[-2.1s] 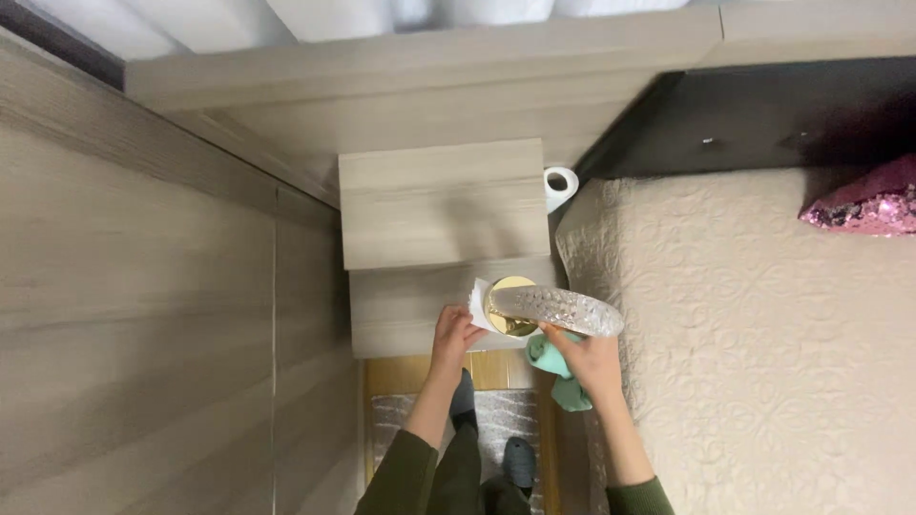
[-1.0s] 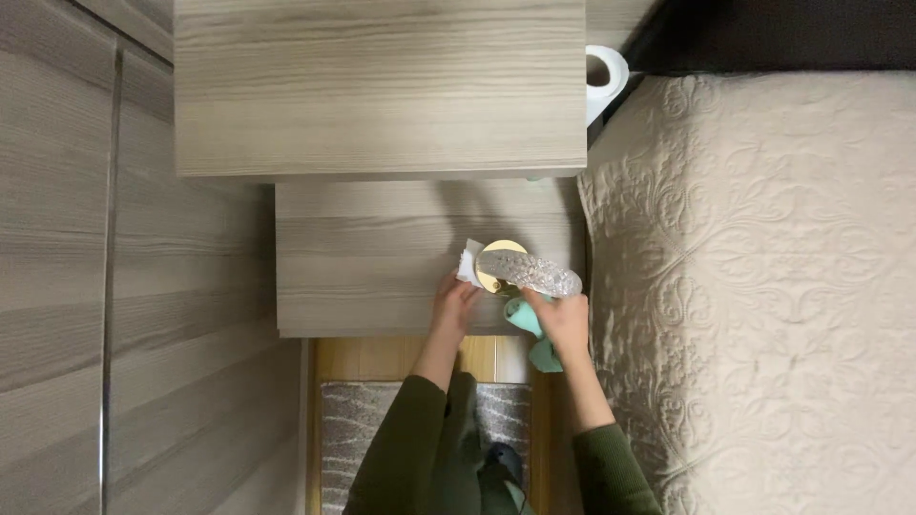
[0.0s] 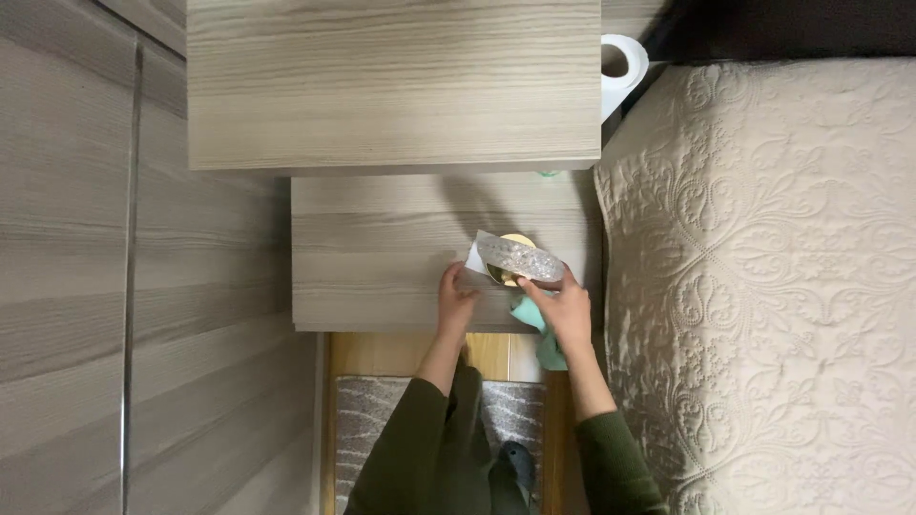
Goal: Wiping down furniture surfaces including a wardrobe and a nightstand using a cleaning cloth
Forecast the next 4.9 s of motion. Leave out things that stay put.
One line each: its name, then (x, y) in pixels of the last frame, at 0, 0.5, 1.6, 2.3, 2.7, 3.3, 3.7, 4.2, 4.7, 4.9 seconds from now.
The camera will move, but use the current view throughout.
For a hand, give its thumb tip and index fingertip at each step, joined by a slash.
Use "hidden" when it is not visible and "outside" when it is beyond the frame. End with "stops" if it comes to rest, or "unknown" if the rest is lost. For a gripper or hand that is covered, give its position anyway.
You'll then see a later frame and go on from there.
mint green cleaning cloth: (540, 326) (550, 349) (568, 421) (470, 352) (386, 264) outside outside outside outside outside
left hand: (479, 292)/(462, 263) (491, 315)/(470, 263) (558, 357)/(547, 313) (447, 289)/(463, 290) (355, 156)/(374, 137) outside outside outside outside outside
right hand: (518, 275)/(558, 265) (538, 293)/(557, 275) (632, 320)/(587, 327) (556, 277)/(531, 287) (440, 248)/(445, 205) outside unknown

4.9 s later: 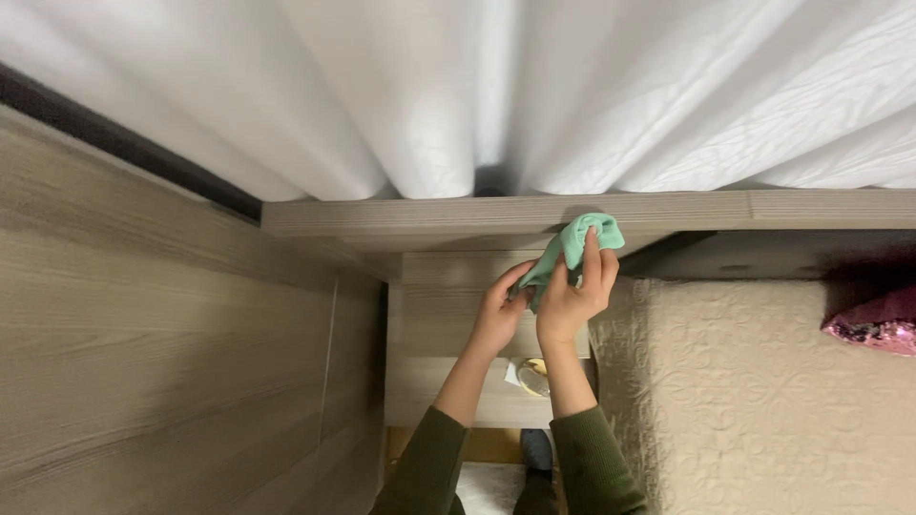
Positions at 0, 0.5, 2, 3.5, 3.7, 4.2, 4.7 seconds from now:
mint green cleaning cloth: (571, 250) (480, 243) (351, 260) (506, 247) (533, 247) (604, 246) (661, 250)
left hand: (533, 289)/(533, 262) (452, 288)/(448, 260) (347, 309)/(340, 287) (486, 277)/(492, 263) (514, 277)/(521, 262) (575, 278)/(580, 260) (629, 301)/(625, 257)
right hand: (570, 254)/(593, 232) (472, 255)/(482, 233) (347, 269)/(348, 256) (508, 247)/(517, 235) (535, 247)/(545, 234) (603, 244)/(621, 230) (665, 244)/(690, 234)

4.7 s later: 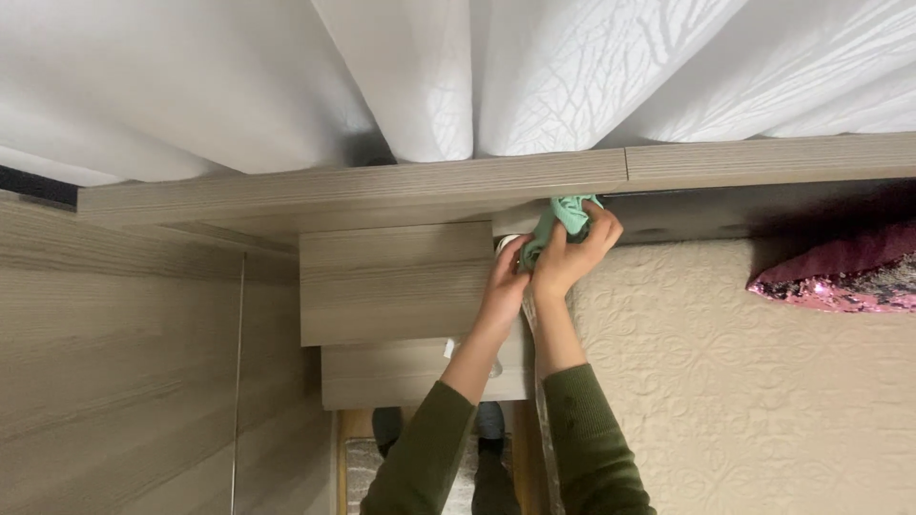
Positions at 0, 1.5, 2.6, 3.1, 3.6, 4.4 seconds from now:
mint green cleaning cloth: (560, 225) (386, 228) (212, 239) (201, 240) (252, 276) (335, 274)
left hand: (533, 281)/(527, 234) (354, 263)/(353, 247) (214, 284)/(213, 271) (216, 287)/(213, 269) (222, 287)/(213, 265) (328, 312)/(323, 293)
right hand: (561, 218)/(582, 208) (387, 225)/(400, 219) (219, 250)/(204, 233) (214, 253)/(192, 229) (268, 264)/(259, 248) (304, 285)/(315, 254)

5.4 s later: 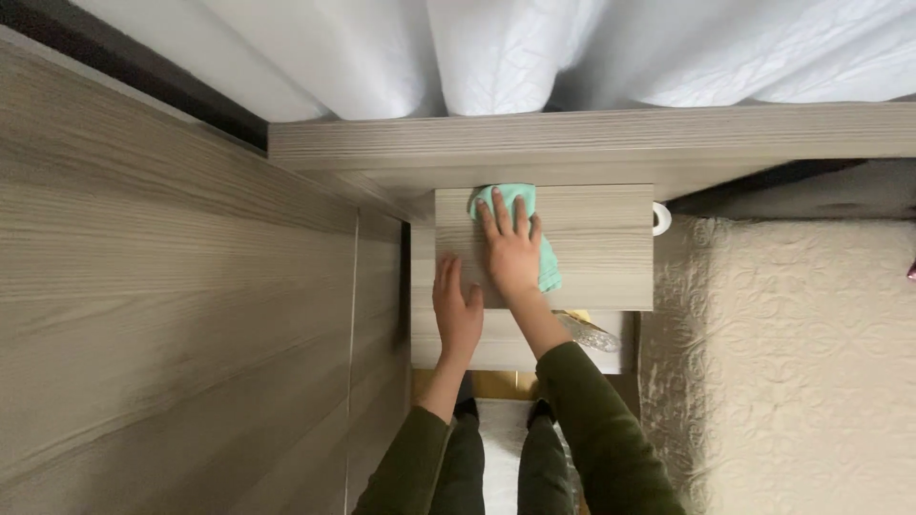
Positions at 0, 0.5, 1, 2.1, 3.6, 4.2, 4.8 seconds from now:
mint green cleaning cloth: (515, 230) (580, 228) (647, 231) (518, 231) (574, 235) (616, 251) (489, 254)
left hand: (474, 284)/(460, 258) (513, 286)/(500, 250) (512, 285)/(499, 251) (447, 302)/(439, 265) (478, 300)/(463, 264) (477, 304)/(466, 266) (426, 295)/(413, 260)
right hand: (495, 240)/(481, 203) (560, 235)/(552, 195) (622, 231)/(629, 190) (501, 228)/(495, 194) (550, 247)/(545, 210) (585, 257)/(596, 216) (474, 260)/(462, 223)

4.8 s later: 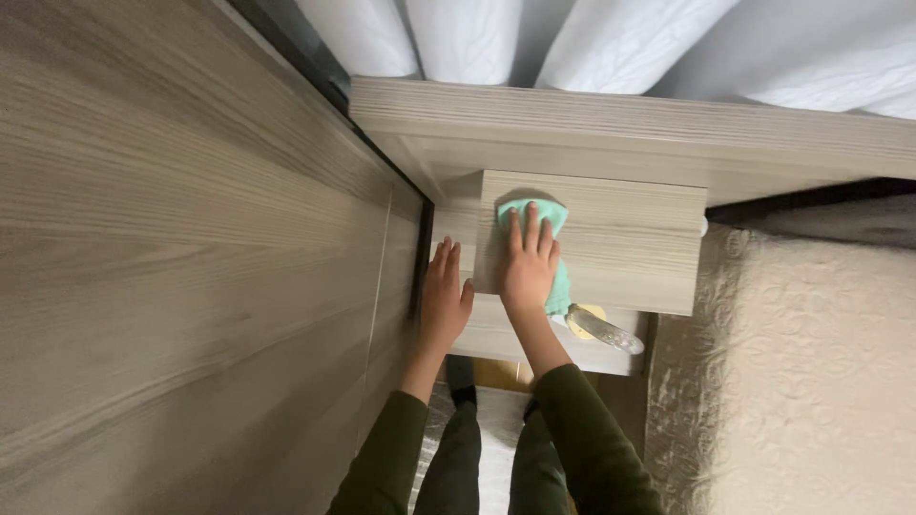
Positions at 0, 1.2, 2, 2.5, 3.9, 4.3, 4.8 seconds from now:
mint green cleaning cloth: (535, 246) (509, 223) (499, 261) (501, 290) (531, 304) (522, 305) (532, 305)
left hand: (468, 281)/(459, 244) (440, 279)/(437, 245) (433, 290)/(435, 258) (442, 325)/(446, 292) (459, 352)/(463, 327) (469, 340)/(467, 309) (470, 313)/(467, 280)
right hand: (519, 250)/(512, 211) (459, 219)/(466, 206) (451, 262)/(456, 249) (457, 297)/(449, 285) (499, 322)/(492, 318) (494, 326)/(482, 321) (505, 323)/(494, 319)

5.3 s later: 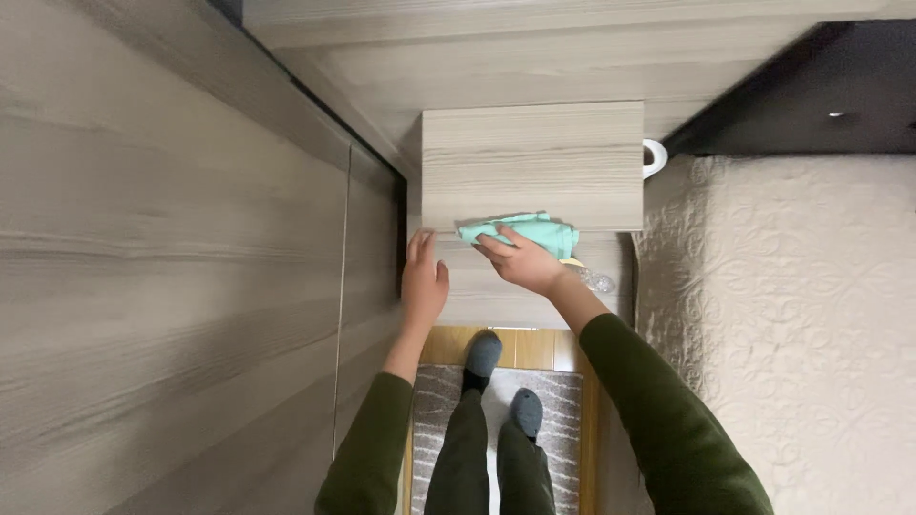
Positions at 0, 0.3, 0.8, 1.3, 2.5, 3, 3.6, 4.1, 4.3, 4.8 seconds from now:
mint green cleaning cloth: (522, 235) (555, 235) (608, 242) (668, 257) (660, 244) (644, 190) (642, 183) (657, 237) (661, 263) (654, 209)
left hand: (438, 260)/(435, 228) (456, 262)/(456, 234) (512, 248)/(524, 225) (541, 237)/(556, 215) (594, 221)/(601, 184) (592, 229)/(598, 189) (590, 233)/(598, 192) (591, 232)/(599, 192) (589, 230)/(599, 189) (585, 220)/(589, 181)
right hand: (496, 255)/(484, 251) (527, 253)/(515, 249) (573, 260)/(564, 255) (626, 262)/(621, 258) (651, 225)/(652, 197) (641, 164)/(643, 137) (637, 153)/(636, 126) (649, 213)/(641, 188) (652, 238)/(642, 216) (664, 190)/(663, 159)

